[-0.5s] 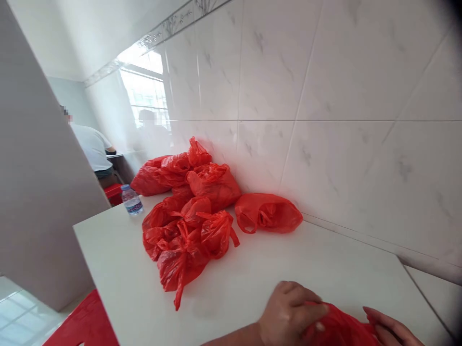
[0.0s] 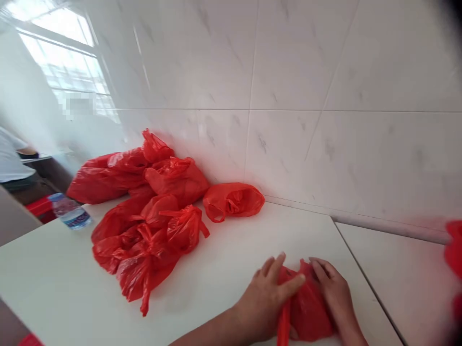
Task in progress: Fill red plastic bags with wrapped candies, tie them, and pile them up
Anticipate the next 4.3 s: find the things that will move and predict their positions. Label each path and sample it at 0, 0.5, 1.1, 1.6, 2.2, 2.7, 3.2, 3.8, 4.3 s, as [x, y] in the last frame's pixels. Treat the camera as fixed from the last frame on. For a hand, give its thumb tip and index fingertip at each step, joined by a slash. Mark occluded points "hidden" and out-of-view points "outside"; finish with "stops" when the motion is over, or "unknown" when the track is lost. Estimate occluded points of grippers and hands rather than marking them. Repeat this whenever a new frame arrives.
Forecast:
knotted red plastic bag of candies: [305, 304] [154, 236] [142, 221] stops
red plastic bag holding spare bags: [233, 202] [233, 202] [233, 202] [231, 198] [248, 199] [255, 210] [248, 205] [244, 212] [232, 201]
thin red plastic bag: hidden hidden hidden hidden hidden hidden [245, 225] [283, 254] [315, 263]
thin red plastic bag: hidden hidden hidden hidden hidden hidden hidden [277, 233] [267, 231]
left hand: [299, 332]/[302, 282] [151, 226]/[149, 213] [222, 211]/[227, 205] [242, 204]/[240, 198] [241, 201]/[248, 205] [249, 222]/[251, 230] [237, 227]/[237, 223] [260, 263]/[265, 235] [234, 230]/[242, 220]
right hand: [313, 262]/[309, 261] [308, 262]/[306, 261] [304, 261]/[300, 261] [308, 260]/[301, 259] [305, 260]/[299, 259] [261, 244]/[273, 225] [261, 233]/[262, 226] [291, 254]/[287, 255] [324, 262]/[322, 269]

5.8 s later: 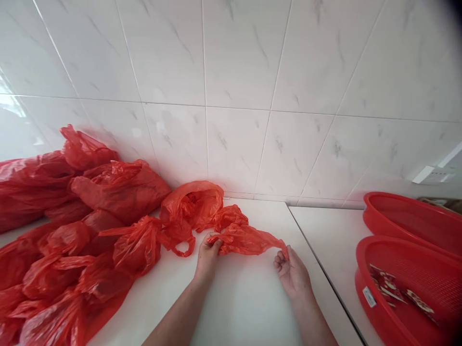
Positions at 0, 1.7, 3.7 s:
thin red plastic bag: [249, 240] [260, 280] hidden
left hand: [221, 238]/[221, 238] [232, 264]/[244, 251] unknown
right hand: [289, 245]/[286, 249] [278, 296]/[280, 281] outside

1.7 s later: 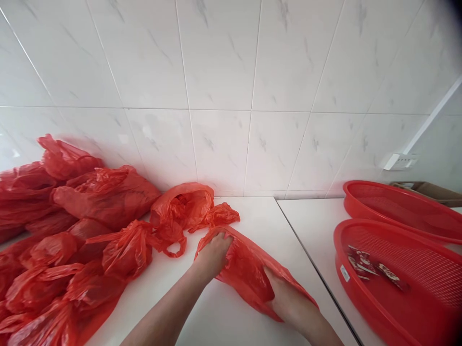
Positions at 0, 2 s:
right hand: [266, 283]/[267, 269] outside

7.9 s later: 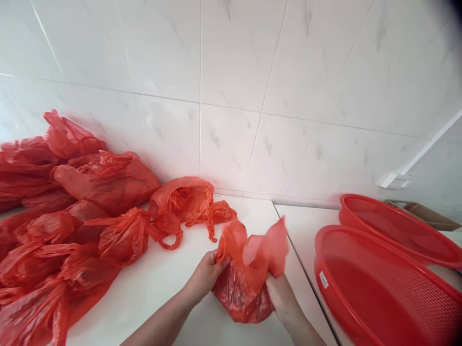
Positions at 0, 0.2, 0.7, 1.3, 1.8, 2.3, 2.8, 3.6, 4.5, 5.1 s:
thin red plastic bag: [247, 277] [246, 255] [237, 261] [238, 274] [245, 285] [238, 282] [239, 281] [237, 270] [104, 227] [104, 227]
thin red plastic bag: [221, 213] [221, 213] [221, 213] [221, 213] [221, 213] [221, 213] [221, 213] [221, 213] [221, 213] [223, 225]
handful of wrapped candies: [242, 298] [244, 279] hidden hidden hidden hidden hidden hidden hidden hidden
left hand: [231, 256]/[232, 251] [221, 236]/[227, 237] [235, 256]/[217, 217] [226, 230]/[225, 248] [247, 246]/[244, 230] [229, 233]/[233, 225] [222, 250]/[226, 227] [232, 290]/[241, 264] [199, 237]/[204, 220] [223, 236]/[226, 242]
right hand: [257, 254]/[251, 251] [266, 242]/[262, 238] [253, 247]/[251, 234] [260, 233]/[241, 231] [246, 234]/[242, 243] [237, 249]/[234, 236] [250, 239]/[243, 234] [259, 241]/[258, 239] [213, 251]/[207, 235] [227, 248]/[232, 231]

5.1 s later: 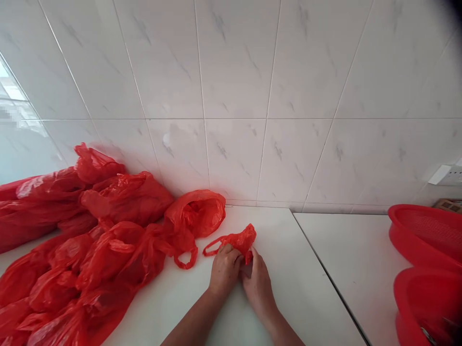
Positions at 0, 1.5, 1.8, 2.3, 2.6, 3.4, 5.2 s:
thin red plastic bag: [237, 242] [262, 255] [271, 277] [267, 273] [266, 258] [275, 269] [270, 285]
handful of wrapped candies: hidden outside outside outside outside outside [418, 316]
left hand: [238, 255]/[242, 262] [223, 247]/[224, 241] [261, 281]/[248, 243] [235, 252]/[236, 258] [257, 274]/[269, 273] [247, 265]/[254, 262] [241, 265]/[236, 253]
right hand: [244, 268]/[248, 248] [295, 246]/[291, 249] [283, 251]/[284, 256] [281, 252]/[280, 261] [268, 275]/[265, 266] [294, 272]/[290, 272] [406, 321]/[425, 297]

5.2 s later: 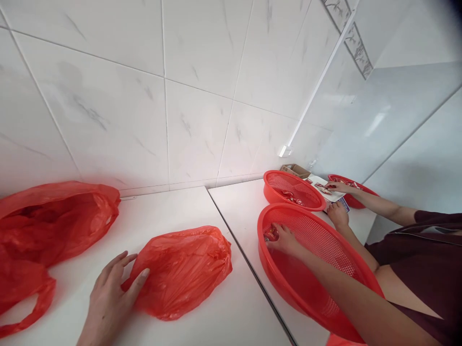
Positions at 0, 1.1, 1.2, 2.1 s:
thin red plastic bag: [180, 271] [190, 271] stops
handful of wrapped candies: [271, 235] [270, 213] [250, 218] [192, 262]
right hand: [267, 242]/[274, 224] [266, 216]/[267, 215] [245, 224]/[243, 223] unknown

